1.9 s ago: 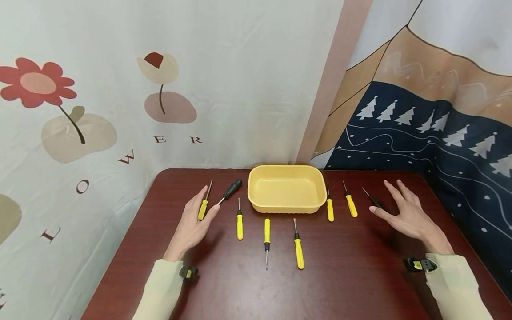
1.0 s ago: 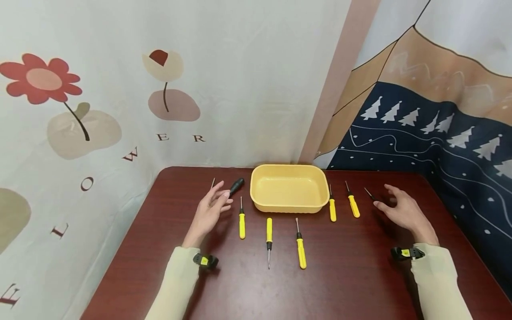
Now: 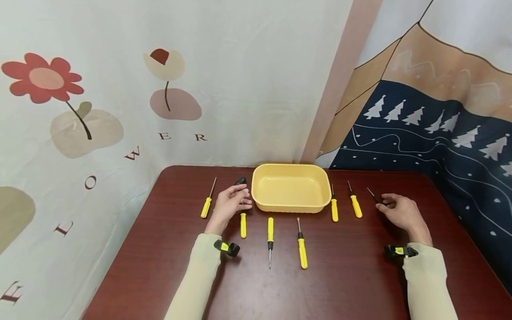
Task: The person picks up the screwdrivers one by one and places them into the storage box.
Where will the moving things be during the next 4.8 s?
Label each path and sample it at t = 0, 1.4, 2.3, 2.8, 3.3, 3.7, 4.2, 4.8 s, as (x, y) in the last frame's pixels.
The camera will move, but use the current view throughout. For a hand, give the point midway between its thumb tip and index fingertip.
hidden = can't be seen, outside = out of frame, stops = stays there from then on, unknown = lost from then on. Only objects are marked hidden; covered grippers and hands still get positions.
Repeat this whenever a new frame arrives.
small black screwdriver: (376, 199) (379, 200) (378, 196) (370, 194) (362, 194) (354, 192) (341, 195) (331, 193)
right hand: (374, 201) (376, 202) (375, 198) (365, 196) (358, 195) (350, 195) (337, 196) (327, 195)

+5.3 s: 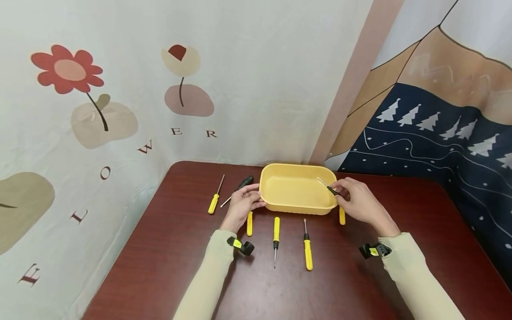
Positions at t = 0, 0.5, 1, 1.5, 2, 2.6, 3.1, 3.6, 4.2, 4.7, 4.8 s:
small black screwdriver: (333, 191) (325, 186) (321, 181) (315, 179) (306, 182) (293, 185) (288, 192) (286, 197) (285, 201) hidden hidden
right hand: (328, 193) (321, 188) (317, 184) (310, 180) (300, 183) (289, 186) (283, 194) (281, 197) (278, 204) stops

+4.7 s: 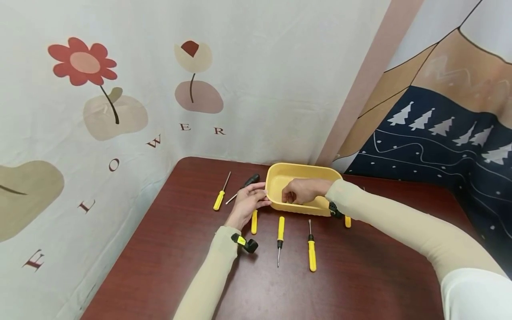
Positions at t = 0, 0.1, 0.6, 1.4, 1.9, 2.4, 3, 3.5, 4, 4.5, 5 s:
yellow screwdriver with black collar: (376, 216) (376, 216) (376, 216) (376, 216) (376, 216) (376, 216) (376, 216) (376, 216) (376, 216) (376, 216) (387, 206)
right hand: (283, 204) (283, 204) (280, 200) (280, 185) (296, 177) (319, 175) (350, 176) (362, 184) (362, 194) (362, 203) (363, 205)

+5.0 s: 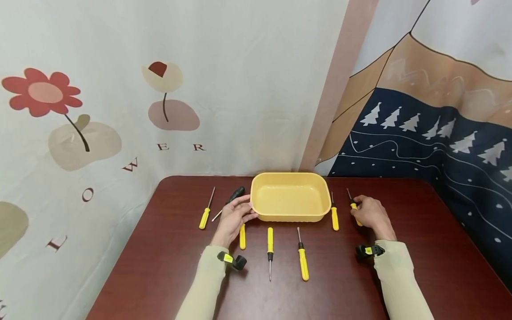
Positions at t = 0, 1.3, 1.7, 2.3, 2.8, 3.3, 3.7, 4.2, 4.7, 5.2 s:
yellow screwdriver with black collar: (354, 209) (352, 200) (350, 197) (348, 195) (348, 195) (348, 194) (344, 194) (336, 194) (329, 194) (318, 193)
right hand: (348, 207) (347, 197) (345, 195) (343, 193) (342, 193) (343, 192) (339, 192) (330, 192) (323, 193) (312, 193)

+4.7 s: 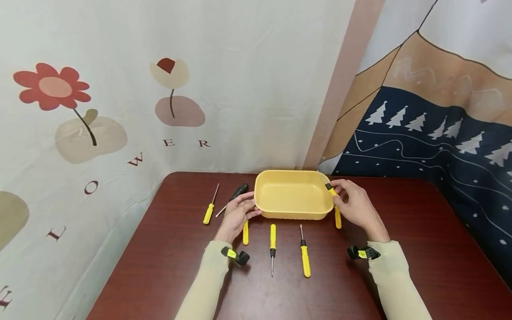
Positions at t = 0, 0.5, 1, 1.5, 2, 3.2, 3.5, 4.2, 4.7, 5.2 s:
yellow screwdriver with black collar: (333, 192) (321, 191) (314, 189) (305, 187) (300, 185) (286, 180) (284, 181) (281, 184) stops
right hand: (327, 191) (315, 191) (307, 190) (298, 187) (293, 186) (278, 179) (277, 182) stops

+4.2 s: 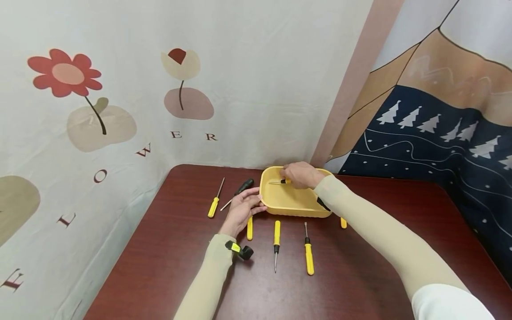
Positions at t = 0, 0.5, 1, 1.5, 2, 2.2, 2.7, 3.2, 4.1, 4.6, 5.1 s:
right hand: (282, 180) (282, 179) (281, 179) (281, 179) (282, 181) (280, 182) (277, 175) (286, 167) (321, 158) (337, 165) (340, 179)

